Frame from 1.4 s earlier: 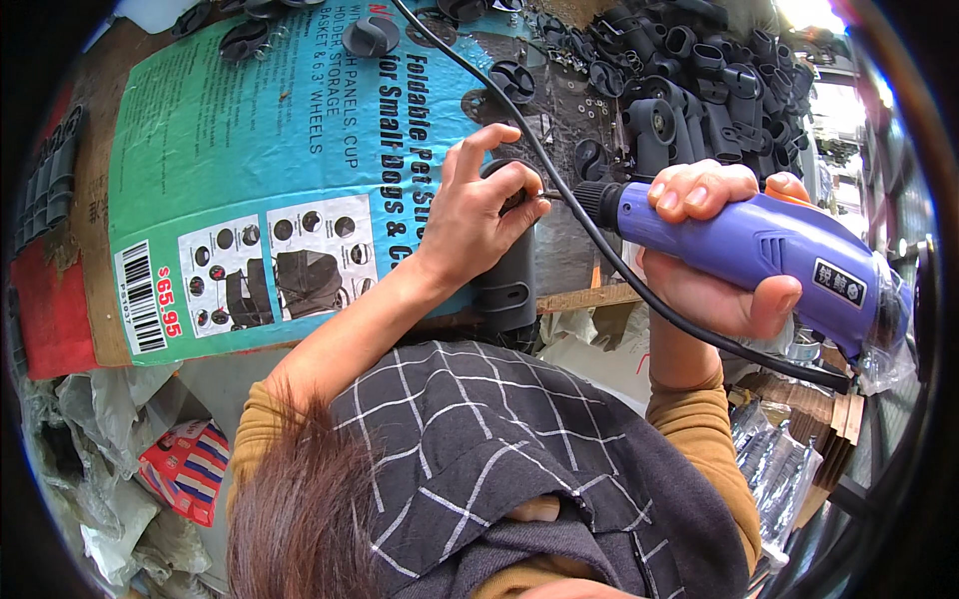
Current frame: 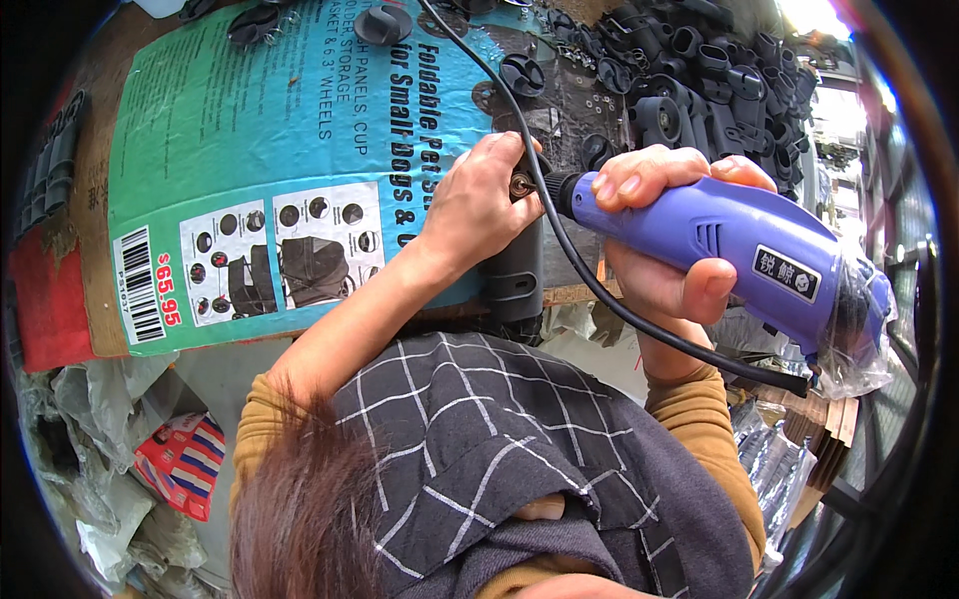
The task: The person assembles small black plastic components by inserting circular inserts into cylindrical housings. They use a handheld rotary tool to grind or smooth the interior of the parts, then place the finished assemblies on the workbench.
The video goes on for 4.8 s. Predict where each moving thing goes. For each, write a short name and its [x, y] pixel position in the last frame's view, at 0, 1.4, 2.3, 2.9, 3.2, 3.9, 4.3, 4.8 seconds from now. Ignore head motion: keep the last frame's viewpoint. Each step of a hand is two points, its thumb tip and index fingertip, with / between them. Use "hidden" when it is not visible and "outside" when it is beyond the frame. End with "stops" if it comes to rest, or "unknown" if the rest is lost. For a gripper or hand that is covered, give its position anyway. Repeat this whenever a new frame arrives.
purple electric screwdriver: [716, 240] outside outside stops
dark gray plastic housing: [512, 255] [509, 235] hidden hidden hidden hidden hidden hidden
dark gray plastic housing: [63, 160] [63, 160] [63, 160] [73, 145] [256, 154] [506, 211] stops
metal coil spring: hidden hidden hidden hidden hidden hidden [599, 71] [547, 120]
metal coil spring: hidden hidden hidden hidden hidden hidden [570, 72] [441, 50]
left hand: [537, 194]/[531, 150] [509, 175]/[514, 151] [299, 96]/[286, 76] [86, 139]/[67, 159] [240, 202]/[230, 137] [509, 213]/[473, 142] [574, 128]/[551, 71] [469, 61]/[437, 52]
right hand: [723, 297]/[710, 136] outside [629, 65]/[636, 34] [504, 222]/[498, 173] [504, 209]/[510, 186] [636, 55]/[631, 50] [624, 64]/[615, 62] [551, 124]/[565, 119]

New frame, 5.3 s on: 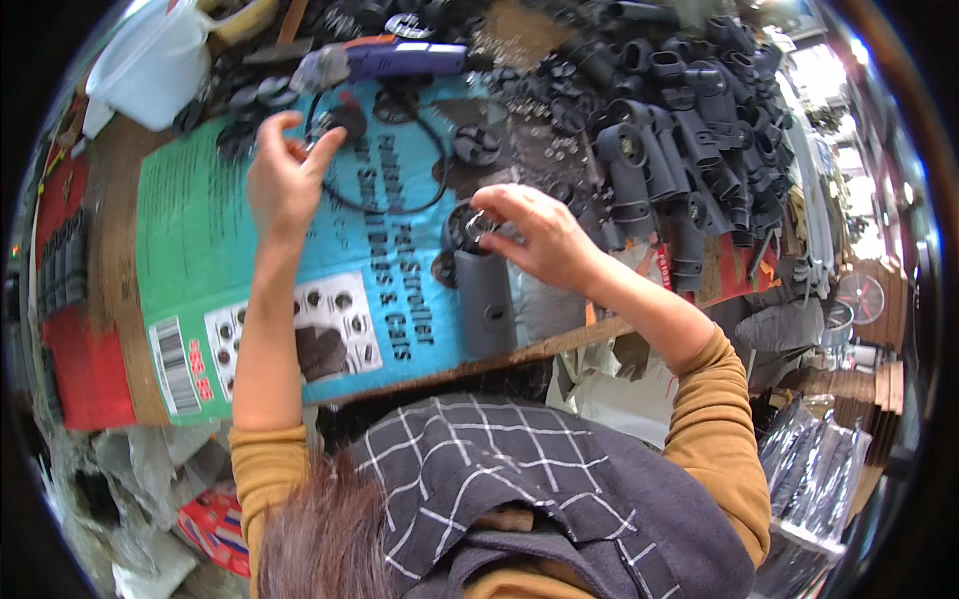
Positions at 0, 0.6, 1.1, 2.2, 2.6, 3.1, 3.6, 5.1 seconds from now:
dark gray plastic housing: [482, 285] [482, 285] [482, 285] [482, 285] [484, 294] [489, 305] [493, 335] [501, 280]
metal coil spring: [316, 135] [261, 148] hidden hidden hidden hidden hidden hidden
black plastic joint cap with socket: hidden hidden hidden [555, 214] [517, 214] [483, 245] [501, 288] [471, 257]
left hand: [339, 133]/[296, 122] [272, 151]/[245, 133] [257, 159]/[245, 142] [485, 227]/[441, 160] [486, 288]/[447, 212] [474, 265]/[452, 227] [503, 268]/[457, 270] [469, 259]/[449, 249]
right hand: [486, 237]/[483, 201] [598, 42]/[609, 39] outside [551, 235]/[563, 204] [527, 235]/[531, 195] [500, 262]/[491, 229] [499, 299]/[498, 267] [489, 292]/[489, 251]

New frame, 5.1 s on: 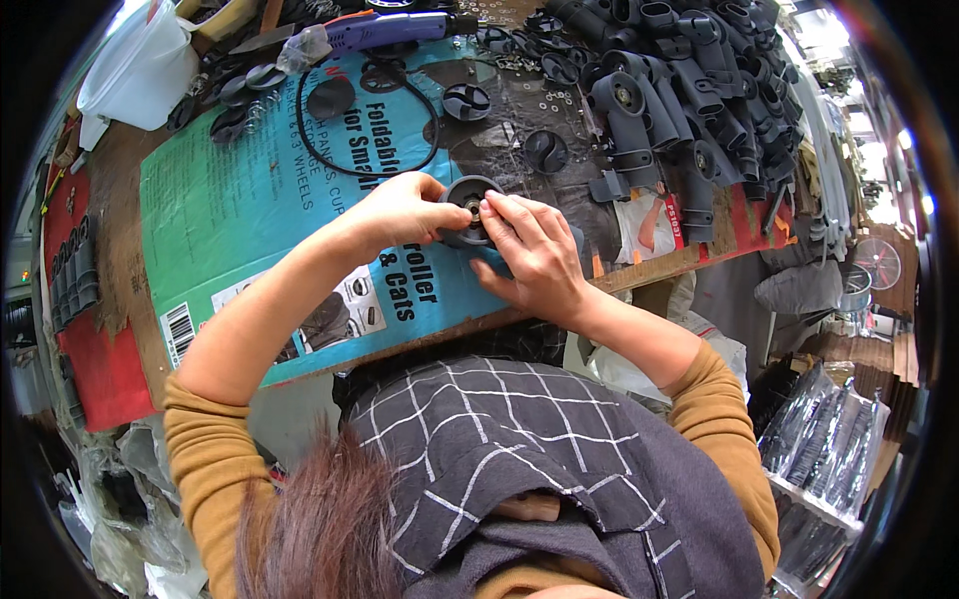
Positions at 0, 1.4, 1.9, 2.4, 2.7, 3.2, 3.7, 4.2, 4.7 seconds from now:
purple electric screwdriver: [375, 31] [375, 31] [375, 31] [375, 31] [375, 31] [375, 31] [358, 32] [501, 48] [682, 125]
dark gray plastic housing: [502, 235] [480, 258] [491, 249] [492, 243] [490, 242] [489, 250] stops
left hand: [467, 216]/[449, 209] [499, 226]/[479, 178] [514, 204]/[476, 156] [523, 205]/[474, 158] [524, 205]/[474, 160] [508, 197]/[492, 172] [511, 197]/[494, 193] stops
right hand: [491, 249]/[486, 206] [544, 104]/[551, 103] [507, 166]/[512, 162] [546, 90]/[546, 93] [555, 75]/[556, 73] [507, 183]/[514, 183] [410, 44]/[371, 1] [490, 102]/[523, 54] [776, 135]/[689, 57]

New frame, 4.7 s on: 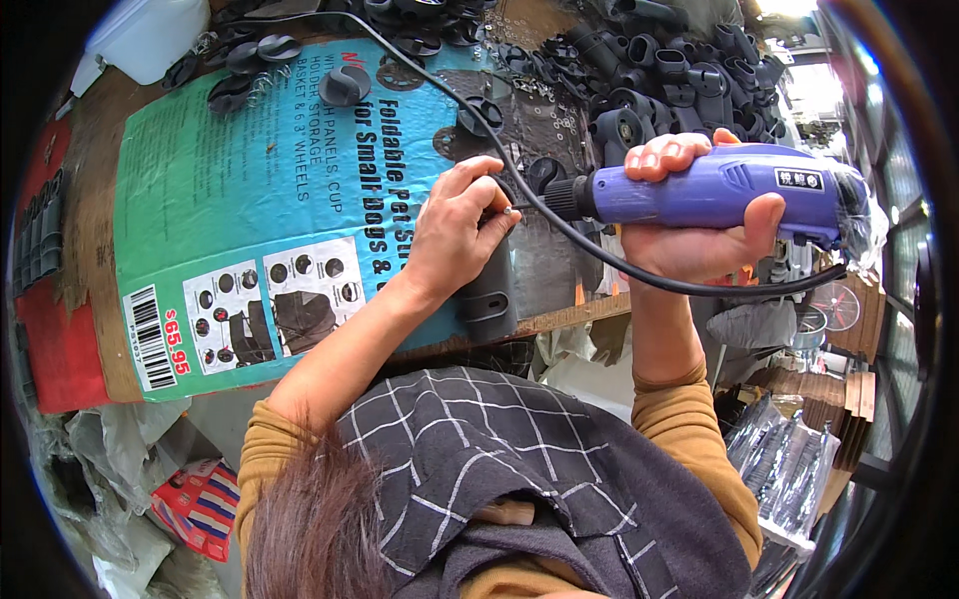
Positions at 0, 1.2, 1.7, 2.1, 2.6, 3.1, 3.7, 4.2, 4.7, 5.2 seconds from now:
purple electric screwdriver: [712, 192] [686, 215] [660, 216] [644, 196] [651, 194] [375, 23] [380, 33] stops
dark gray plastic housing: [485, 270] [484, 272] [486, 273] [485, 274] [481, 276] [483, 266] [684, 66] hidden hidden hidden
dark gray plastic housing: [51, 222] [51, 222] [51, 222] [51, 222] [51, 222] [51, 222] [51, 222] [51, 222] [61, 217] [103, 249]
dark gray plastic housing: [36, 231] [36, 231] [36, 231] [36, 231] [36, 231] [36, 231] [36, 231] [36, 231] [43, 229] [74, 245]
left hand: [512, 219]/[497, 209] [512, 222]/[496, 202] [500, 219]/[493, 197] [501, 216]/[494, 159] [504, 218]/[494, 174] [500, 207]/[493, 178] [492, 102]/[461, 60] [233, 207]/[209, 193] [71, 212]/[52, 211] [120, 263]/[91, 249]
right hand: [781, 208]/[719, 125] [753, 263]/[690, 137] [722, 282]/[666, 138] [692, 253]/[610, 111] [686, 222]/[603, 102] [393, 51]/[412, 5] [693, 66]/[668, 74] [432, 116]/[418, 72] [332, 277]/[269, 192] [321, 279]/[256, 197]

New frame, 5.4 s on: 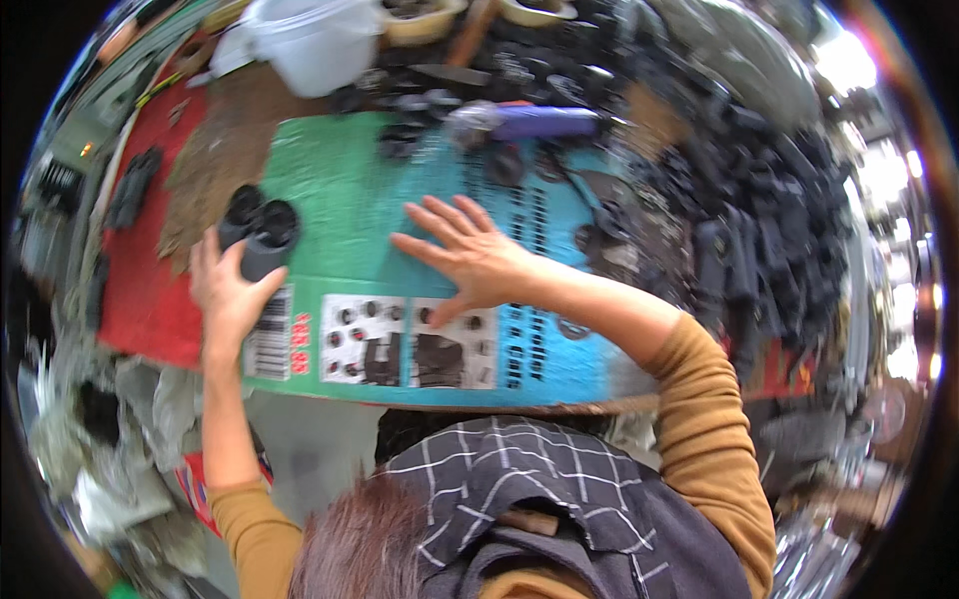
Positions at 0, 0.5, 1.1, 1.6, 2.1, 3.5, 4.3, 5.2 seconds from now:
dark gray plastic housing: [265, 250] [344, 262] [594, 332] [594, 336] [591, 335] [604, 337] [588, 356] [584, 378]
metal coil spring: hidden hidden [625, 183] [601, 292] [605, 294] [605, 294] hidden hidden
black plastic joint cap with socket: hidden hidden hidden hidden hidden [663, 298] [597, 302] [604, 346]
left hand: [273, 274]/[241, 243] [354, 259]/[327, 221] [573, 316]/[547, 269] [594, 328]/[574, 269] [584, 331]/[576, 262] [613, 331]/[593, 264] [587, 330]/[572, 278] [612, 327]/[568, 322]
right hand: [435, 325]/[402, 236] [597, 288]/[605, 269] [626, 181]/[634, 176] [606, 299]/[604, 277] [657, 227]/[666, 204] [650, 325]/[669, 297] [612, 321]/[608, 294] [598, 356]/[607, 328]

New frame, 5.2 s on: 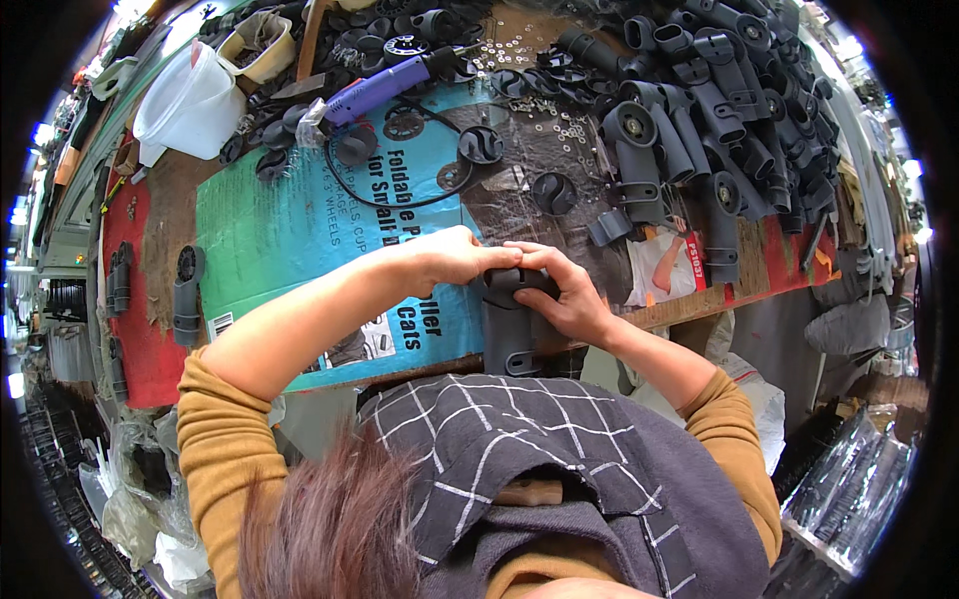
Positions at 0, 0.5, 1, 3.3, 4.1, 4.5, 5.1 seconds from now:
purple electric screwdriver: [378, 90] [378, 90] [378, 90] [378, 90] [359, 84] [579, 149] [591, 212]
dark gray plastic housing: [509, 322] [518, 316] [484, 273] [488, 301] [499, 305] stops
black plastic joint cap with socket: [521, 282] [525, 306] hidden hidden hidden hidden hidden
left hand: [518, 259]/[485, 268] [515, 319]/[510, 252] [495, 250]/[467, 208] [509, 261]/[478, 221] [517, 258]/[498, 256] [515, 260]/[500, 257] [508, 259]/[492, 257]
right hand: [514, 295]/[514, 261] [522, 350]/[512, 278] [484, 289]/[487, 262] [544, 145]/[551, 144] [400, 79]/[368, 52] [534, 160]/[571, 110] [673, 228]/[604, 119]

